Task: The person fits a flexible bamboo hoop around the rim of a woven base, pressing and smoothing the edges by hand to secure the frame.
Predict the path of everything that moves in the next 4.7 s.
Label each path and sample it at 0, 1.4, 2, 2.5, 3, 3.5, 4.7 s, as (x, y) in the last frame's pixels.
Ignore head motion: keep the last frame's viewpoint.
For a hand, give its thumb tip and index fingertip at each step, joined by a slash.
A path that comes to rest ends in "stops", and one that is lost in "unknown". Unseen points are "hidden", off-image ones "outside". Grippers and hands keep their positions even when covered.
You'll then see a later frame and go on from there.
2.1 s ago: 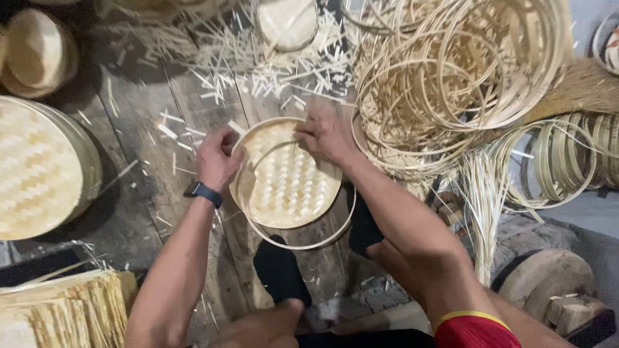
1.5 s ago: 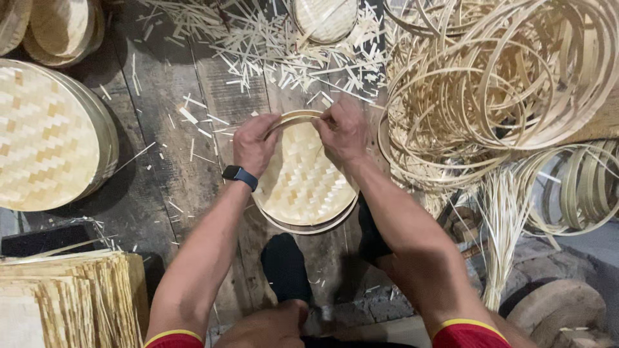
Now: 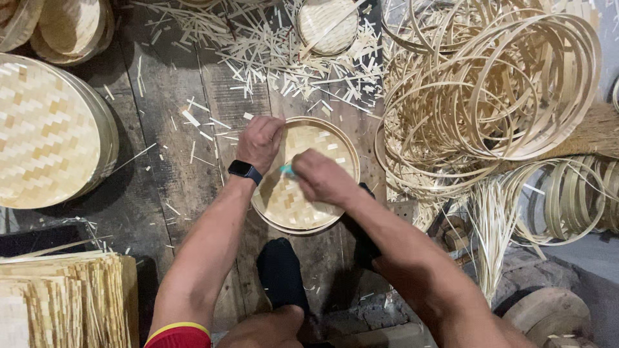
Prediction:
round woven bamboo base: (305, 174) (304, 171) (303, 162) (303, 164) (302, 163) (303, 158) (300, 166)
thin bamboo hoop: (305, 176) (306, 175) (304, 165) (303, 166) (303, 165) (304, 161) (300, 165)
small green clip: (287, 170) (255, 144) stops
left hand: (282, 128)/(282, 123) (280, 232)/(276, 217) (287, 220)/(278, 215) (290, 221)/(280, 211) (281, 220)/(277, 212) (282, 214)/(280, 207) (291, 221)/(278, 209)
right hand: (298, 175)/(294, 170) (320, 231)/(325, 221) (329, 214)/(329, 209) (320, 214)/(316, 206) (327, 218)/(328, 214) (316, 214)/(319, 210) (291, 120)/(295, 113)

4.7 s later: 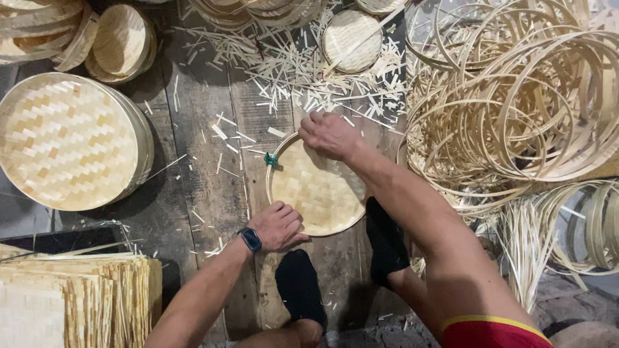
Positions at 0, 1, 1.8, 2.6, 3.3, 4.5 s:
right hand: (310, 137)/(314, 130) (334, 133)/(346, 132) (332, 234)/(330, 228) (335, 232)/(333, 228) (280, 161)/(271, 141) (279, 149)/(266, 134)

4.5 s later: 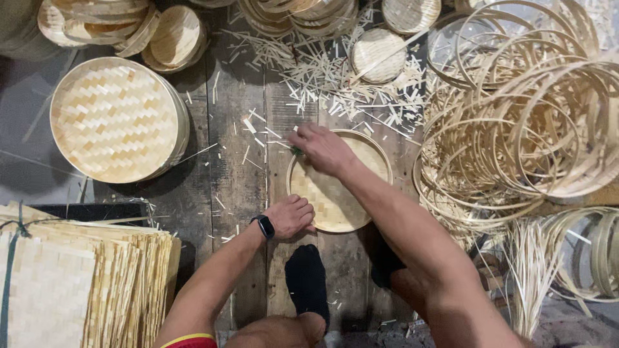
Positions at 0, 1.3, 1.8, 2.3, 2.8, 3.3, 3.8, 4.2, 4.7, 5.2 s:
small green clip: (295, 150) (351, 224) stops
left hand: (313, 228)/(306, 217) (313, 223)/(314, 218) (317, 222)/(314, 218) (321, 231)/(325, 221) (321, 228)/(322, 223) (320, 223)/(319, 221) (322, 223)/(320, 222) (323, 223)/(320, 220) (320, 225)/(321, 220) (300, 199)/(292, 195)
right hand: (304, 150)/(294, 135) (341, 229)/(340, 227) (333, 241)/(334, 229) (329, 234)/(334, 230) (331, 234)/(333, 231) (336, 232)/(337, 228) (342, 227)/(339, 225) (345, 228)/(341, 225) (338, 227)/(338, 221) (332, 232)/(341, 218)

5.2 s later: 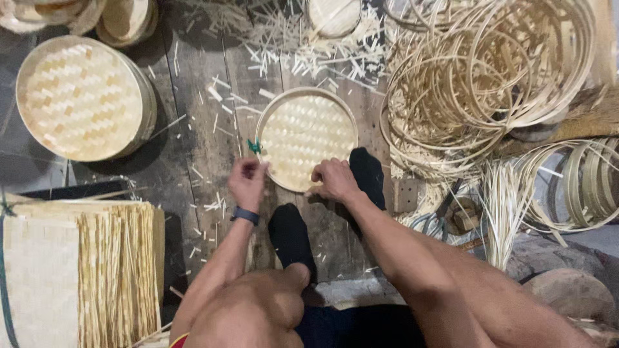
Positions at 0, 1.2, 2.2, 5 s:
round woven bamboo base: (307, 140) (306, 151) (281, 142) hidden
thin bamboo hoop: (307, 140) (306, 151) (281, 142) hidden
small green clip: (254, 147) (254, 147) (315, 99) (615, 137)
round woven bamboo base: (79, 99) (79, 99) (79, 99) (186, 122)
left hand: (275, 169)/(267, 167) (290, 195)/(288, 187) (285, 197)/(299, 187) (114, 152)/(99, 150)
right hand: (309, 199)/(317, 185) (324, 188)/(325, 177) (317, 101)/(324, 90) (613, 119)/(607, 126)

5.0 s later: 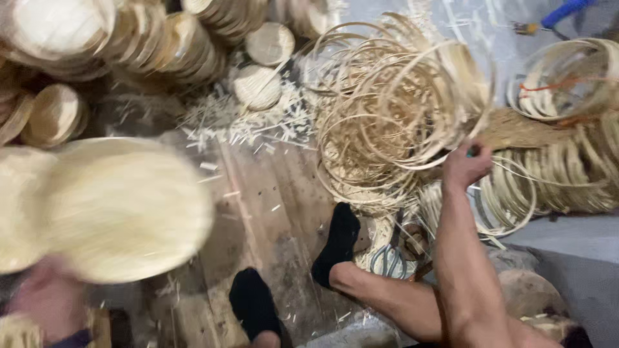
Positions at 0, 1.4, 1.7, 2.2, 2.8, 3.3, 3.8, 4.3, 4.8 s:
small green clip: (473, 151) hidden (219, 148) (199, 160) (171, 185) stops
round woven bamboo base: (121, 210) (228, 212) (228, 212) (227, 212) (228, 208) (227, 209) (228, 209) (229, 208) (234, 204)
thin bamboo hoop: (437, 104) (233, 215) (233, 215) (233, 216) (235, 211) (232, 210) (233, 208) (234, 208) (239, 204)
left hand: (40, 259)/(21, 261) (208, 175)/(208, 167) (209, 177)/(209, 171) (210, 174)/(207, 177) (228, 265)/(221, 244) (228, 262)/(220, 256) (228, 257)/(221, 254) (226, 264)/(224, 254) (232, 255)/(226, 253)
right hand: (469, 138)/(468, 143) (235, 169)/(238, 158) (232, 160)/(234, 149) (225, 167)/(217, 161) (272, 251)/(262, 243) (266, 253)/(265, 248) (267, 251)/(267, 239) stops

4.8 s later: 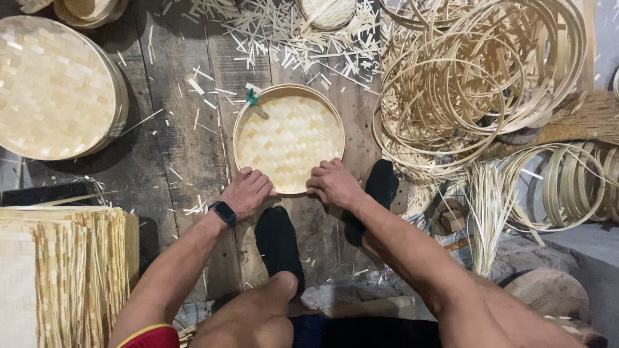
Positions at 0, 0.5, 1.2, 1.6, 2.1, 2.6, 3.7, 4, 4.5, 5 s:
left hand: (273, 191)/(266, 188) (268, 190)/(265, 185) (279, 203)/(265, 192) (281, 199)/(267, 188) (284, 201)/(272, 190) (289, 200)/(277, 190) (268, 197)/(274, 188) (269, 195)/(273, 185) (271, 195)/(270, 190) (274, 189)/(274, 185)
right hand: (311, 193)/(310, 187) (310, 191)/(314, 180) (271, 115)/(275, 93) (262, 101)/(273, 91) (312, 105)/(325, 106) (289, 117)/(292, 89) (280, 202)/(285, 195) (283, 201)/(286, 199) (301, 197)/(296, 194) (299, 192)/(299, 186)

